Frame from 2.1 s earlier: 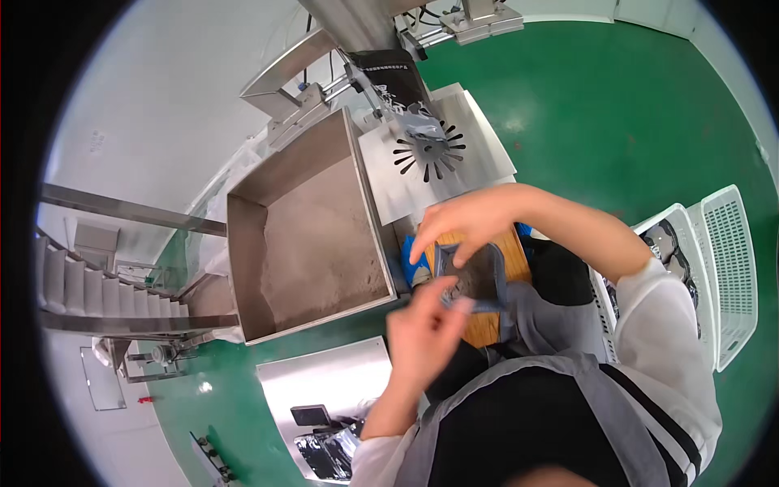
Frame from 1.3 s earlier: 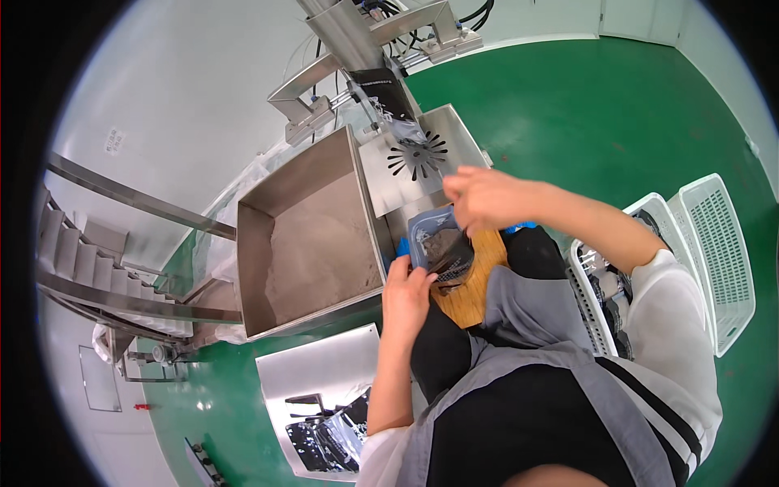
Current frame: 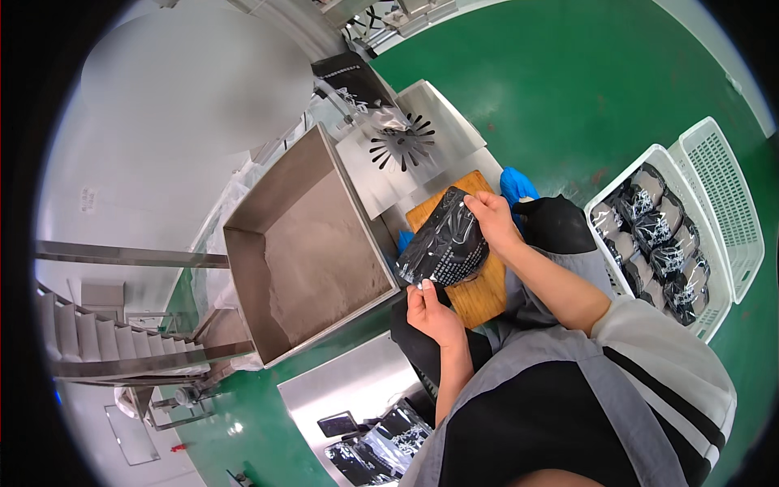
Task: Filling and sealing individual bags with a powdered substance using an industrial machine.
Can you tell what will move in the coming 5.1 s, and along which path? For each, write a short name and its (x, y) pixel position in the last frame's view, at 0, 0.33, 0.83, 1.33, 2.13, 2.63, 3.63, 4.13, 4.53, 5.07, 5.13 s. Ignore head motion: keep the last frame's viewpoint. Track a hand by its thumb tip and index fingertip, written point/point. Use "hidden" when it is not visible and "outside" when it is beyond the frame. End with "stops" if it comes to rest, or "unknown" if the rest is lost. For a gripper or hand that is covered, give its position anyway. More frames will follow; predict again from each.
black printed pouch: (443, 241) (455, 246) (452, 244) (450, 241) (541, 283) (732, 312) (700, 318) (702, 295) (707, 266) hidden hidden
left hand: (431, 280)/(438, 297) (433, 289)/(436, 286) (454, 208)/(458, 211) (439, 234)/(441, 240) (439, 280)/(424, 286) (670, 265)/(647, 252) (603, 243)/(595, 240) (396, 331)/(392, 334) (396, 397)/(383, 404) (412, 426)/(419, 435) (412, 430)/(418, 437)
right hand: (468, 198)/(473, 216) (465, 196)/(471, 217) (461, 203)/(475, 222) (450, 192)/(461, 207) (528, 264)/(528, 264) (695, 319)/(701, 310) (679, 338)/(681, 332) (692, 282)/(706, 281) (689, 258)/(697, 248) (621, 177)/(614, 169) (608, 176)/(600, 168)

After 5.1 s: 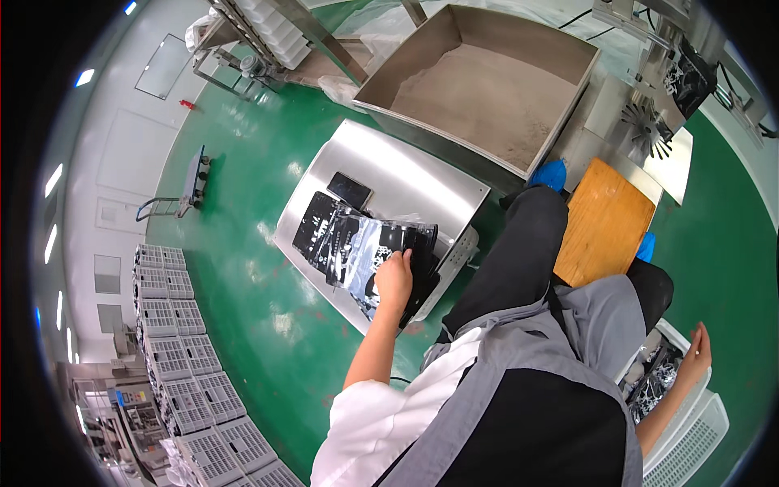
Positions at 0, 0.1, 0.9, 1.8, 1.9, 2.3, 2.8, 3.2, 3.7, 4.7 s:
black printed pouch: (685, 85) (685, 85) (685, 85) (685, 85) (685, 85) (685, 85) (685, 85) (685, 85) (685, 85) (668, 128)
black printed pouch: (387, 262) (382, 263) (580, 152) (614, 151) (602, 160) (646, 202) (660, 231) (654, 179) (719, 174) (694, 245)
left hand: (409, 254)/(401, 266) (404, 256)/(397, 267) (633, 213)/(622, 209) (633, 189)/(617, 192) (639, 218)/(629, 216) (651, 326)/(649, 320) (636, 147)/(621, 154) (614, 124)/(616, 135) (620, 56)/(620, 62) (646, 186)/(622, 139)
right hand: (702, 333)/(703, 326) (703, 319)/(704, 311) (633, 226)/(636, 190) (628, 223)/(630, 207) (617, 229)/(623, 214) (610, 202)/(629, 174) (599, 217)/(626, 170) (687, 237)/(695, 224) (740, 162)/(742, 170) (669, 160)/(677, 178)

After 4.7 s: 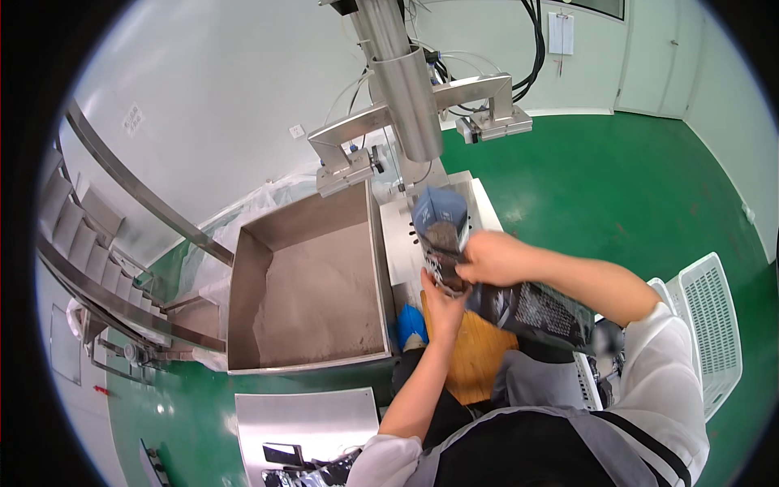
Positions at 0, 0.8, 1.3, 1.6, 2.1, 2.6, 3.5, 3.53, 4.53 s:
black printed pouch: (443, 241) (464, 321) (464, 321) (464, 321) (464, 321) (464, 321) (460, 336) (462, 337) (459, 327)
black printed pouch: (536, 314) (499, 240) (475, 221) (447, 180) (434, 173) stops
left hand: (471, 286)/(426, 269) (458, 250)/(455, 227) (434, 200)/(435, 205) (422, 162)/(416, 170) (394, 202)/(388, 196) (398, 267)/(405, 268) (447, 364)/(443, 362) (445, 362)/(441, 360) (433, 348)/(435, 343)
right hand: (463, 272)/(482, 272) (466, 203)/(453, 182) (461, 163)/(468, 176) (457, 162)/(462, 142) (448, 178)/(459, 188) (456, 242)/(453, 239) (495, 356)/(497, 347) (498, 350)/(499, 341) (490, 296)/(482, 303)

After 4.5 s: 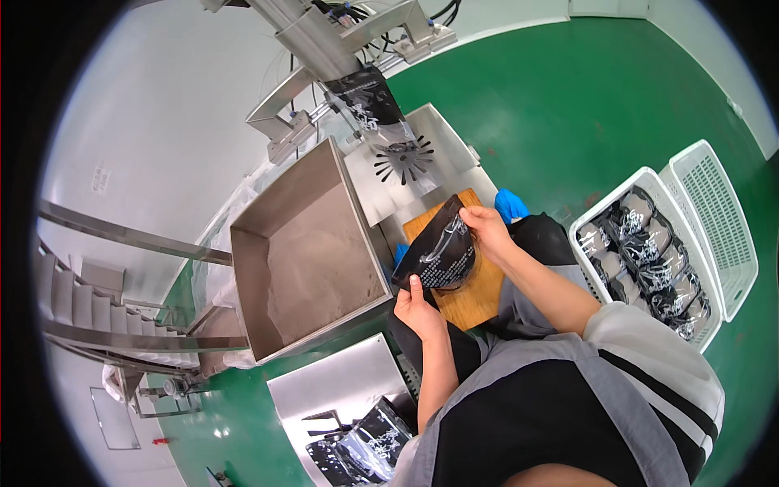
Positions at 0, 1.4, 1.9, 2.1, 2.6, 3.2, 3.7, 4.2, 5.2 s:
black printed pouch: (439, 250) (454, 254) (447, 262) (459, 282) (451, 284) (620, 201) (616, 245) (600, 245) (609, 242)
left hand: (416, 276)/(419, 271) (439, 256)/(441, 258) (403, 278)/(402, 278) (413, 263)/(410, 263) (411, 252)/(408, 256) (477, 152)/(476, 144) (411, 235)/(408, 228) (353, 356)/(347, 355) (370, 381)/(359, 390)
right hand: (462, 212)/(456, 220) (454, 201)/(461, 212) (474, 217)/(478, 225) (449, 262)/(453, 254) (498, 284)/(508, 278) (669, 210)/(665, 239) (656, 206)/(654, 201) (594, 235)/(601, 218) (539, 235)/(532, 223)

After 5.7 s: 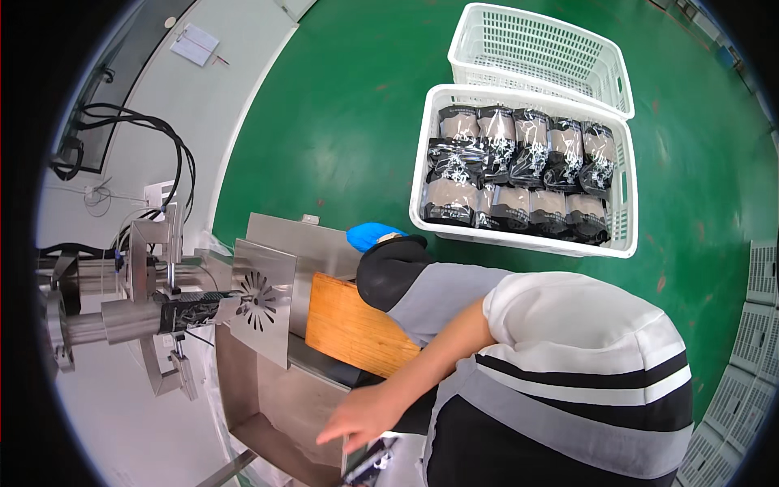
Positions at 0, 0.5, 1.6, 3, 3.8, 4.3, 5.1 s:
black printed pouch: (201, 310) (201, 310) (201, 310) (201, 310) (211, 314) (255, 361) (291, 371)
black printed pouch: (371, 463) (294, 418) (294, 351) (279, 359) (254, 317) (318, 370) (300, 316)
left hand: (345, 479)/(341, 480) (317, 384)/(322, 384) (385, 339)/(380, 340) (277, 341)/(287, 345) (259, 303)/(230, 317) (320, 331)/(290, 360) (192, 303)/(176, 332)
right hand: (351, 445)/(328, 438) (332, 384)/(304, 385) (311, 357)/(299, 344) (301, 333)/(292, 331) (215, 309)/(220, 295) (291, 364)/(297, 343) (283, 303)/(281, 297)

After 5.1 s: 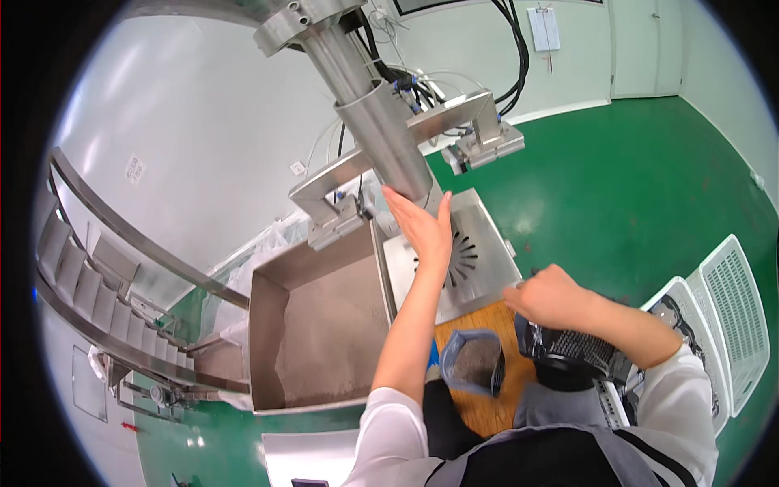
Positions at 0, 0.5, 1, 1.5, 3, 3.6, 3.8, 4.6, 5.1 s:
black printed pouch: (570, 347) (564, 319) (493, 244) (432, 213) stops
left hand: (441, 196)/(394, 188) (381, 169)/(403, 148) (450, 245)/(459, 235) (407, 207)/(407, 207) (391, 288)/(384, 280) (410, 334)/(392, 319) (473, 399)/(432, 375) (457, 381)/(460, 374) (436, 380)/(442, 374)
right hand: (523, 304)/(526, 299) (525, 291)/(532, 288) (455, 191)/(467, 202) (443, 221)/(455, 206) (559, 320)/(558, 317) (467, 340)/(442, 327) (456, 352)/(448, 343) (491, 352)/(484, 348) (496, 322)/(494, 332)

